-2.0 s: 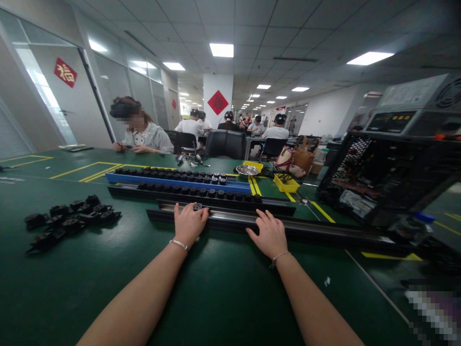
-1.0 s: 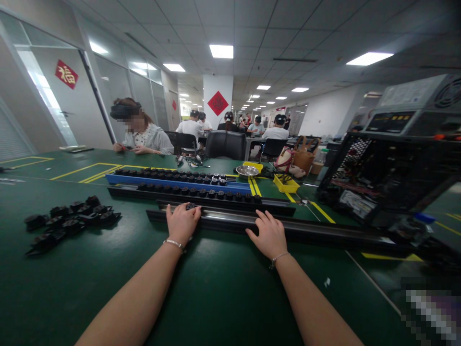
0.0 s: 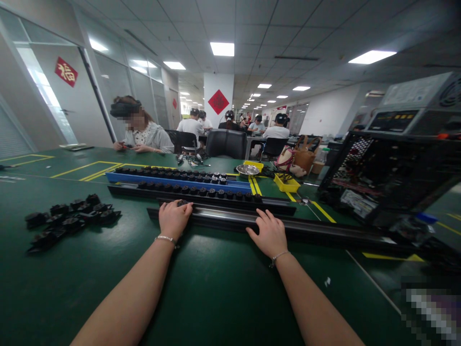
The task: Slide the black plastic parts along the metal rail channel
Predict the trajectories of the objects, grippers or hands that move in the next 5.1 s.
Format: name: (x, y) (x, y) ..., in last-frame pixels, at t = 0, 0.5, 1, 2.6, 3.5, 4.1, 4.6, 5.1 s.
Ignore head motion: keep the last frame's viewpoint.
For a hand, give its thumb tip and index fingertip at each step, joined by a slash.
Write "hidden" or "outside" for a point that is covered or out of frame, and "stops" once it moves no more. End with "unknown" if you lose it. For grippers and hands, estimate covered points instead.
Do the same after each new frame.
black plastic part: (181, 204) (175, 203) (169, 201) (128, 199) hidden hidden hidden hidden
left hand: (188, 206)/(190, 207) (183, 204)/(184, 206) (174, 201)/(177, 203) (136, 196)/(133, 199) (144, 184)/(138, 176) (231, 221)/(231, 212) stops
right hand: (249, 227)/(254, 227) (249, 228)/(254, 227) (249, 227)/(255, 227) (249, 228)/(255, 227) (249, 228)/(255, 227) (294, 216)/(293, 211) (362, 219)/(386, 219) (358, 221)/(379, 224)

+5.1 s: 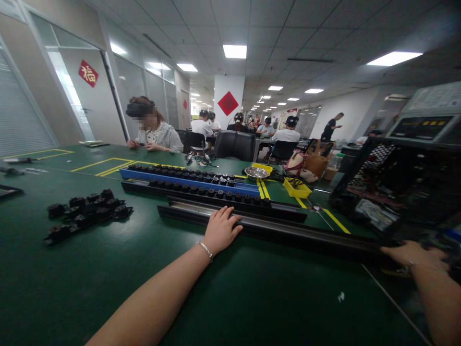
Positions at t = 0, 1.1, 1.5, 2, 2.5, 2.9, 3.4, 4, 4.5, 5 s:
black plastic part: hidden hidden (382, 241) (375, 241) (375, 241) (370, 240) (356, 237) (342, 234) (331, 231) (329, 230)

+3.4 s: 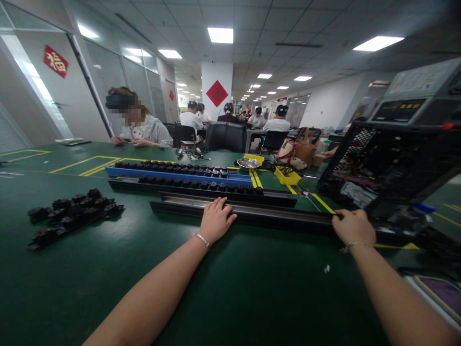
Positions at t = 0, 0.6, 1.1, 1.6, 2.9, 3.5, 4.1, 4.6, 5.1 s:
black plastic part: (341, 216) (328, 214) (318, 213) (317, 212) (304, 212) (298, 210) (294, 208) stops
right hand: (335, 214)/(335, 213) (322, 212)/(322, 212) (314, 212)/(313, 210) (312, 212)/(312, 210) (301, 211)/(300, 209) (295, 211)/(294, 208) (292, 209)/(291, 208) stops

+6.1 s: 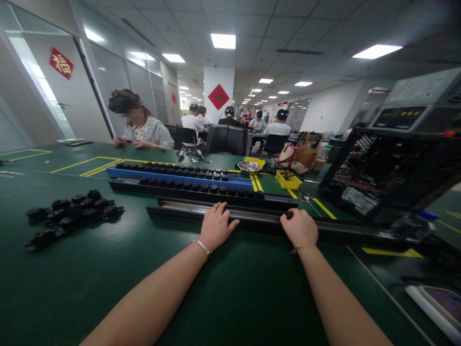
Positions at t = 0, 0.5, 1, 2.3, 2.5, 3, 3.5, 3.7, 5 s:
black plastic part: (290, 215) (287, 215) (283, 214) (277, 214) (274, 215) (272, 215) (270, 216) (269, 215) (261, 214)
left hand: (237, 221)/(230, 219) (237, 221)/(230, 218) (238, 221)/(230, 218) (238, 221)/(230, 218) (238, 221)/(232, 213) (238, 220)/(233, 208) (238, 221)/(233, 209) unknown
right hand: (286, 215)/(289, 213) (283, 215)/(286, 213) (280, 214)/(282, 212) (272, 213)/(275, 210) (270, 213)/(272, 209) (268, 213)/(270, 208) (265, 213)/(268, 210) (264, 213)/(266, 210) (261, 216)/(259, 208)

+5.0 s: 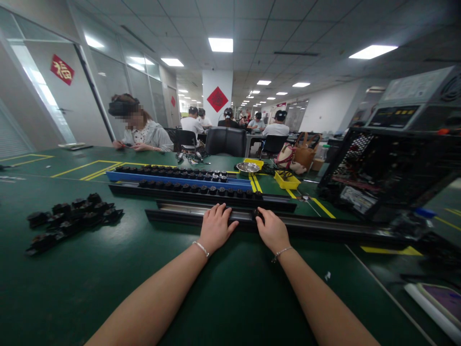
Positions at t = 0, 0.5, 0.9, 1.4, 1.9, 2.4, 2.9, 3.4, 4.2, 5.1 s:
black plastic part: (259, 214) (257, 214) (254, 215) (249, 214) (246, 214) (244, 214) (240, 212) (237, 211) stops
left hand: (237, 222)/(232, 209) (237, 225)/(237, 209) (238, 229)/(241, 210) (238, 231)/(244, 212) (237, 231)/(244, 211) (237, 230)/(243, 210) (237, 230)/(244, 210) (237, 230)/(244, 210) (237, 230)/(243, 211) (237, 229)/(240, 211)
right hand: (259, 216)/(258, 209) (257, 216)/(255, 212) (255, 217)/(253, 210) (253, 218)/(249, 210) (249, 220)/(246, 209) (246, 222)/(246, 209) (245, 224)/(244, 211) (244, 225)/(242, 213) (245, 227)/(239, 212) (246, 225)/(245, 211)

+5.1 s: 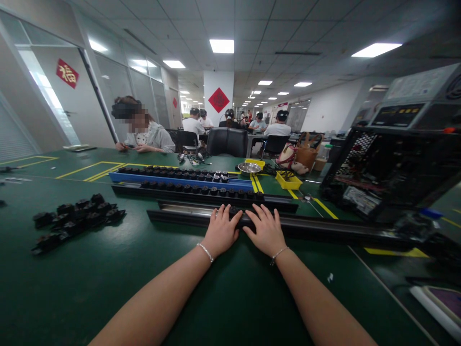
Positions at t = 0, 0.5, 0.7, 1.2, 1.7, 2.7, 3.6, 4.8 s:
black plastic part: (235, 211) (233, 212) (233, 212) (232, 211) (227, 211) (222, 210) (219, 209) (214, 208)
left hand: (238, 230)/(241, 212) (237, 229)/(241, 213) (238, 229)/(241, 213) (242, 226)/(240, 212) (236, 221)/(235, 213) (228, 216)/(229, 211) (230, 220)/(229, 205) (224, 214)/(223, 208)
right hand: (247, 226)/(246, 212) (254, 219)/(256, 210) stops

